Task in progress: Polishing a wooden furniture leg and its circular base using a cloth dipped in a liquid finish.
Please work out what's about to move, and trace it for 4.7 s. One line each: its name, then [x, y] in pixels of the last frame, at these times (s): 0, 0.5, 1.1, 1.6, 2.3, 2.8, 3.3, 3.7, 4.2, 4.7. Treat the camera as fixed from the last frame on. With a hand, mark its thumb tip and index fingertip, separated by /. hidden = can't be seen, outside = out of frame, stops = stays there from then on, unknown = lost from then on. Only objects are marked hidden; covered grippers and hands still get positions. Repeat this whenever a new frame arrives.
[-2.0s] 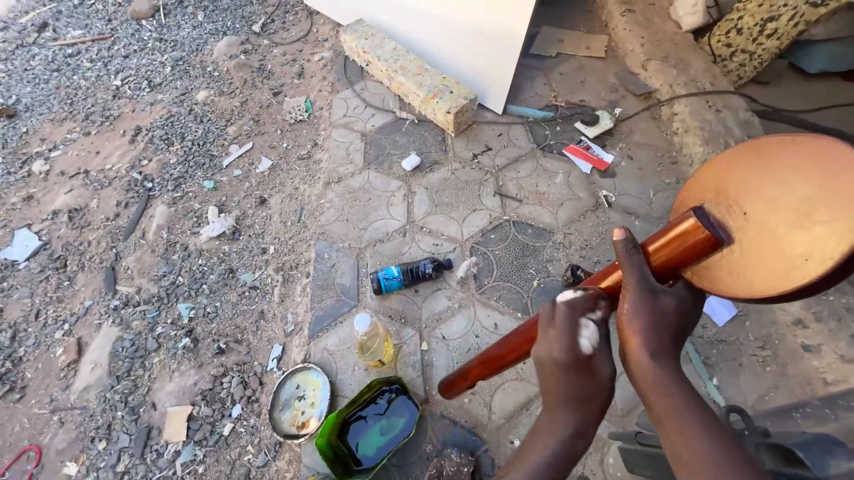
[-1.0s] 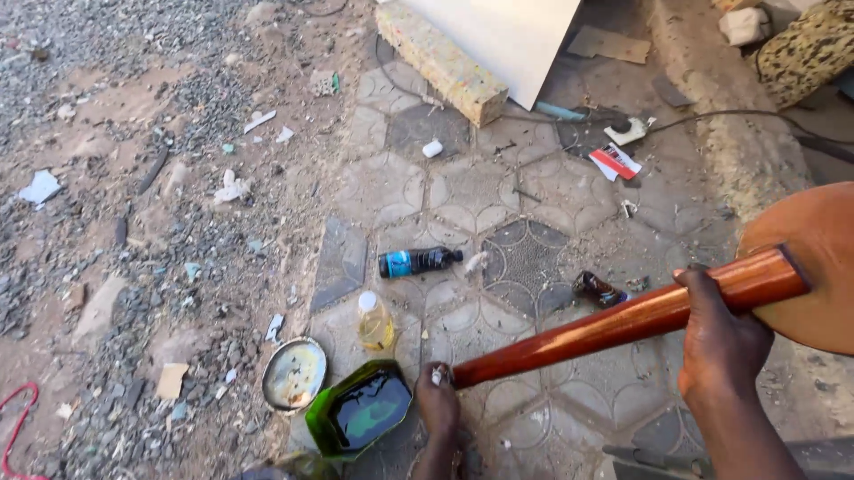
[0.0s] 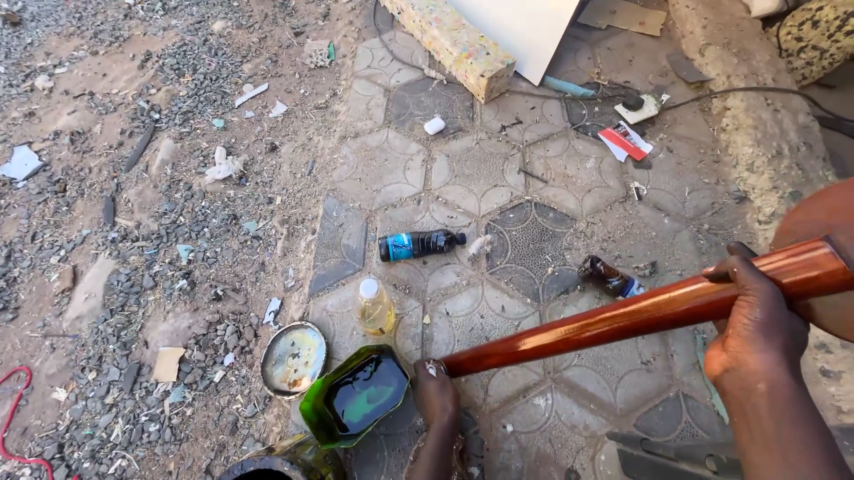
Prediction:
reddish wooden furniture leg with round base: [734, 289] [698, 277] [707, 274] [673, 271] [617, 267] [675, 265] [679, 260] [676, 304] [602, 282] [657, 274]
stained white polishing cloth: [434, 369] [548, 345] [441, 408] [390, 439] [395, 435] [549, 317] [546, 298] [443, 396] [367, 383] [371, 394]
left hand: [433, 369]/[434, 366] [539, 348]/[550, 332] [440, 398]/[447, 400] [405, 411]/[409, 412] [411, 413]/[408, 416] [559, 294]/[561, 307] [574, 291]/[573, 289] [448, 381]/[445, 376] [366, 390]/[367, 373] [376, 373]/[383, 383]
right hand: [714, 267]/[736, 254] [672, 277]/[667, 231] [683, 274]/[684, 223] [621, 254]/[637, 219] [578, 293]/[579, 263] [612, 285]/[625, 268] [628, 280]/[648, 267] [650, 296]/[654, 291] [536, 263]/[557, 272] [619, 248]/[634, 236]

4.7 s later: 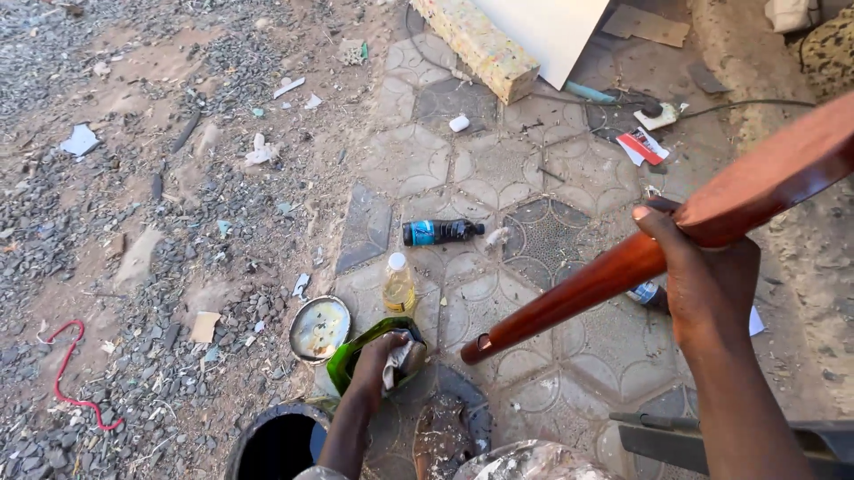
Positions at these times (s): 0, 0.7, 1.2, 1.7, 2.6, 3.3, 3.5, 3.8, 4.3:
reddish wooden furniture leg with round base: [674, 240] [716, 247] [727, 250] [718, 267] [727, 262] [712, 243] [709, 232] [717, 232] [716, 237]
stained white polishing cloth: [398, 359] [460, 368] [474, 371] [562, 310] [504, 321] [514, 303] [611, 251] [494, 332] [496, 328]
left hand: [403, 340]/[409, 350] [472, 353]/[472, 349] [473, 343]/[480, 343] [573, 302]/[578, 299] [514, 306]/[515, 317] [535, 289]/[536, 299] [630, 241]/[626, 234] [507, 318]/[514, 324] [510, 324]/[514, 325]
right hand: [641, 215]/[655, 207] [692, 221]/[699, 219] [699, 229]/[710, 218] [683, 265]/[681, 222] [675, 272]/[678, 205] [658, 234]/[654, 211] [654, 220]/[670, 204] [680, 215]/[672, 213] [687, 205]/[682, 231]

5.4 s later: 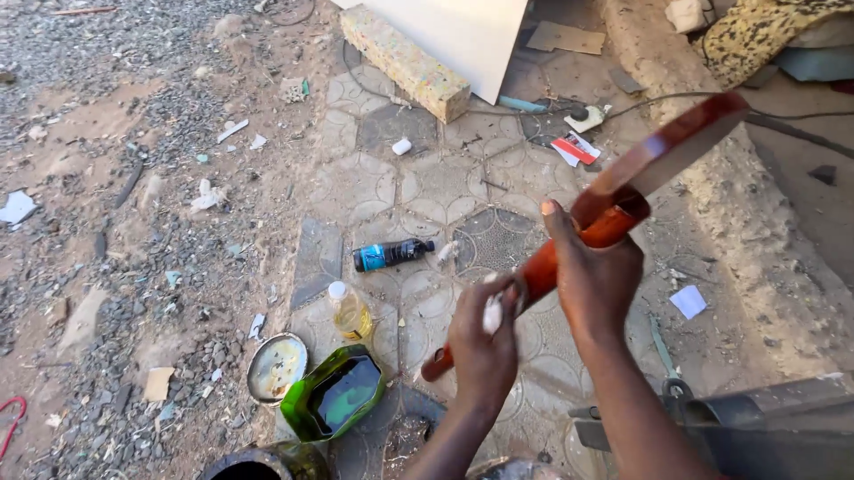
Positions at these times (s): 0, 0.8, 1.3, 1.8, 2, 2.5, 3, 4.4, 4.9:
reddish wooden furniture leg with round base: [587, 229] [592, 238] [598, 254] [608, 250] [610, 249] [600, 254] [631, 240] [650, 251] [667, 243]
stained white polishing cloth: [499, 307] [444, 344] [486, 351] [429, 360] [477, 324] [480, 341] [413, 411] [445, 319] [427, 352]
left hand: [507, 300]/[509, 288] [449, 329]/[456, 326] [498, 332]/[499, 327] [431, 353]/[439, 352] [478, 319]/[486, 318] [483, 337]/[487, 329] [410, 389]/[413, 389] [446, 326]/[451, 323] [428, 345]/[432, 345]
right hand: [552, 213]/[563, 229] [568, 236]/[606, 217] [564, 246]/[605, 238] [571, 244]/[613, 230] [573, 249]/[603, 242] [561, 249]/[593, 242] [595, 206]/[643, 203] [644, 217]/[669, 231] [644, 213]/[660, 226]

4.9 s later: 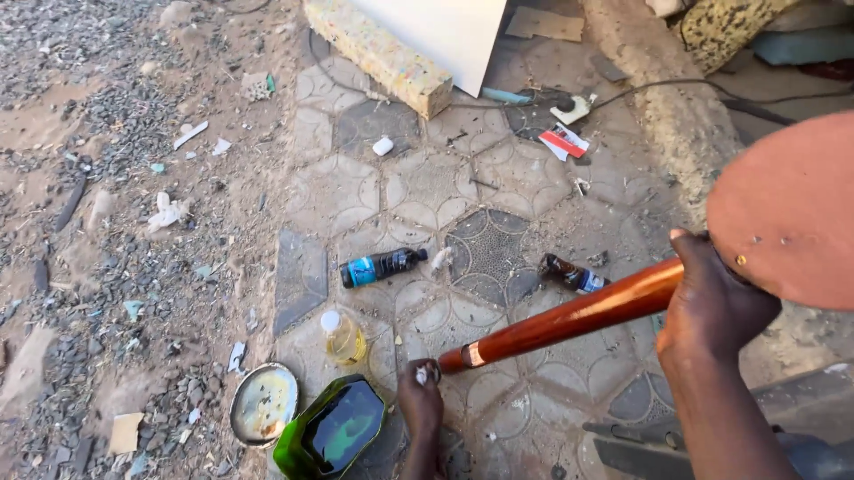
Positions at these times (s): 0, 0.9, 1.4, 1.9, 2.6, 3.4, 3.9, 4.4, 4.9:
reddish wooden furniture leg with round base: [707, 267] [706, 266] [705, 270] [674, 273] [707, 276] [577, 289] [559, 370] [589, 324] [588, 309]
stained white polishing cloth: [426, 375] [430, 368] [430, 371] [429, 358] [439, 367] [411, 419] [445, 386] [475, 317] [489, 336]
left hand: [427, 367]/[431, 367] [432, 356]/[439, 356] [435, 361]/[438, 364] [435, 352]/[437, 357] [445, 361]/[449, 355] [417, 389]/[425, 380] [442, 339]/[450, 336] [492, 297]/[492, 303] [495, 321]/[507, 310]
right hand: [678, 233]/[699, 248] [677, 231]/[706, 239] [658, 241]/[698, 241] [642, 268]/[657, 239] [685, 247]/[709, 259] [664, 268]/[680, 210] [636, 277]/[640, 206] [678, 243]/[672, 163] [677, 240]/[652, 186]

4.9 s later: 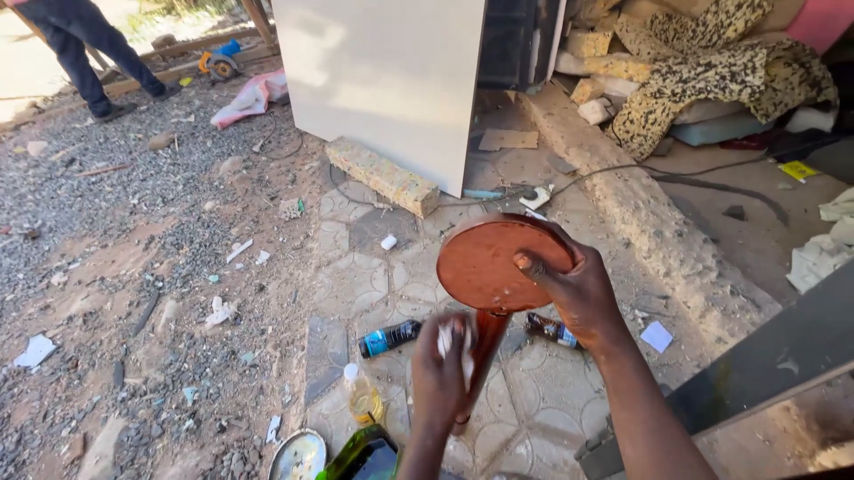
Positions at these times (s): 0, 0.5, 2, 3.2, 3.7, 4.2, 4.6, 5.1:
reddish wooden furniture leg with round base: [494, 307] [502, 291] [458, 323] [523, 321] [518, 286] [531, 279] [522, 295] [525, 298]
stained white polishing cloth: [456, 344] [457, 365] [398, 361] [460, 308] [488, 378] [473, 410] [484, 270] [474, 305]
left hand: [458, 334]/[466, 327] [467, 355]/[470, 352] [405, 345]/[400, 329] [480, 308]/[469, 286] [481, 405]/[500, 373] [482, 394]/[480, 395] [484, 257]/[475, 255] [484, 301]/[476, 288]
right hand: [520, 261]/[517, 240] [518, 251]/[529, 229] [481, 274]/[495, 263] [542, 262]/[535, 228] [539, 247]/[542, 205] [555, 238]/[554, 199] [539, 249]/[542, 209] [560, 243]/[565, 223]

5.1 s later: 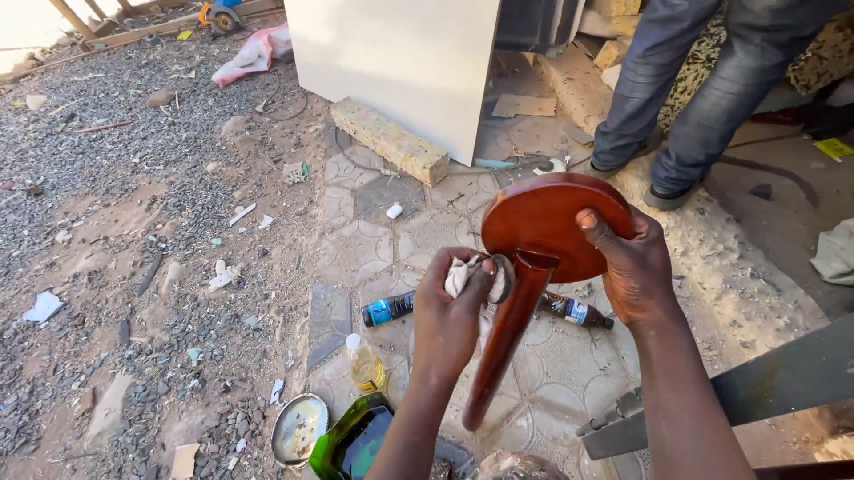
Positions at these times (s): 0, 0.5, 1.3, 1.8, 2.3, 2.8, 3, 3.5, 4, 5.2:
reddish wooden furniture leg with round base: [534, 273] [510, 277] [510, 260] [494, 254] [518, 275] [569, 263] [550, 274] [537, 274] [535, 305] [559, 293]
stained white polishing cloth: [478, 280] [473, 251] [366, 376] [369, 422] [387, 404] [539, 302] [516, 284] [590, 298] [455, 243] [523, 290]
left hand: [489, 276]/[480, 262] [494, 254]/[482, 239] [390, 381]/[370, 366] [371, 425]/[367, 415] [383, 379]/[394, 389] [548, 286]/[538, 272] [532, 267]/[506, 241] [571, 317]/[600, 276] [468, 246]/[469, 235] [539, 286]/[536, 282]
right hand: [577, 215]/[583, 193] [531, 223]/[541, 206] [530, 241]/[532, 227] [554, 219]/[534, 189] [638, 230]/[561, 219] [650, 208]/[574, 207] [602, 218]/[546, 223] [604, 224]/[542, 221] [620, 228]/[554, 230] [630, 230]/[562, 228]

